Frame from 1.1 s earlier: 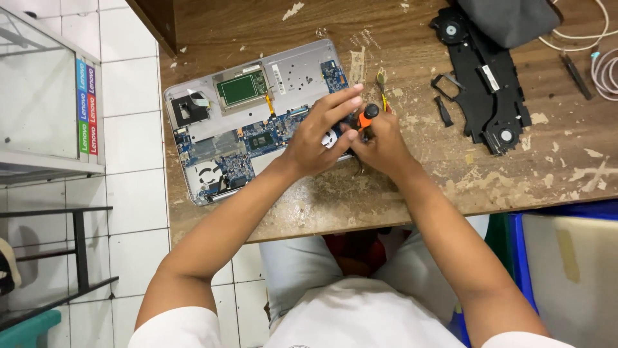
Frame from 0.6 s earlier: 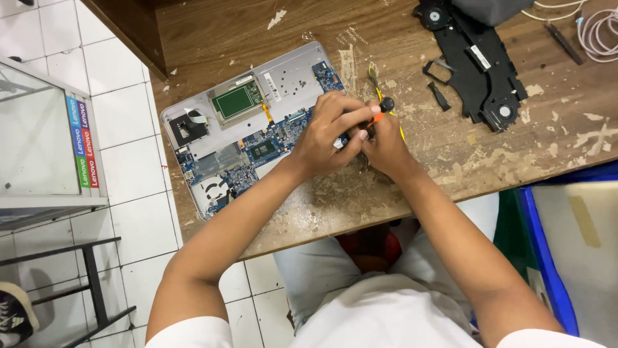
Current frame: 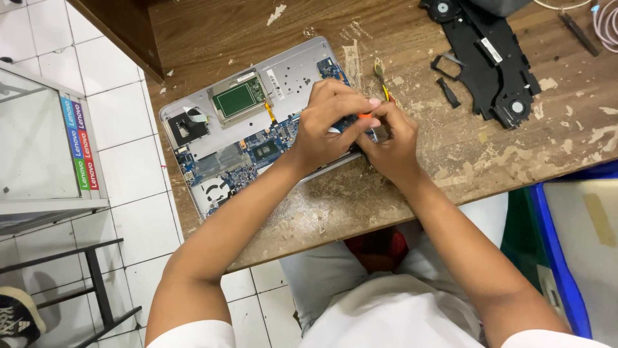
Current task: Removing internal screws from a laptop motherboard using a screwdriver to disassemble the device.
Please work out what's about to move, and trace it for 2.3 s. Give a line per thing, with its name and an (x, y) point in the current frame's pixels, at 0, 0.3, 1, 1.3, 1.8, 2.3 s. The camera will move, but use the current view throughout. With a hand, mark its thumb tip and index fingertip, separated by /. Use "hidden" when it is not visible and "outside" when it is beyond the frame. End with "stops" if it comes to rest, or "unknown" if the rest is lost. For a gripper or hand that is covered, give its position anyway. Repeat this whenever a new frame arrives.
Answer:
orange and black screwdriver: (366, 116) (369, 126) (372, 119) (369, 130) (373, 138) (371, 135)
left hand: (378, 119)/(376, 103) (388, 128)/(386, 116) (394, 114)/(388, 106) (386, 134)/(385, 118) (382, 145)/(392, 131) (372, 139)/(379, 132)
right hand: (357, 121)/(370, 123) (360, 129)/(374, 134) (349, 133)/(356, 133) (360, 137)/(359, 127) (363, 150)/(369, 147) (361, 149)/(359, 142)

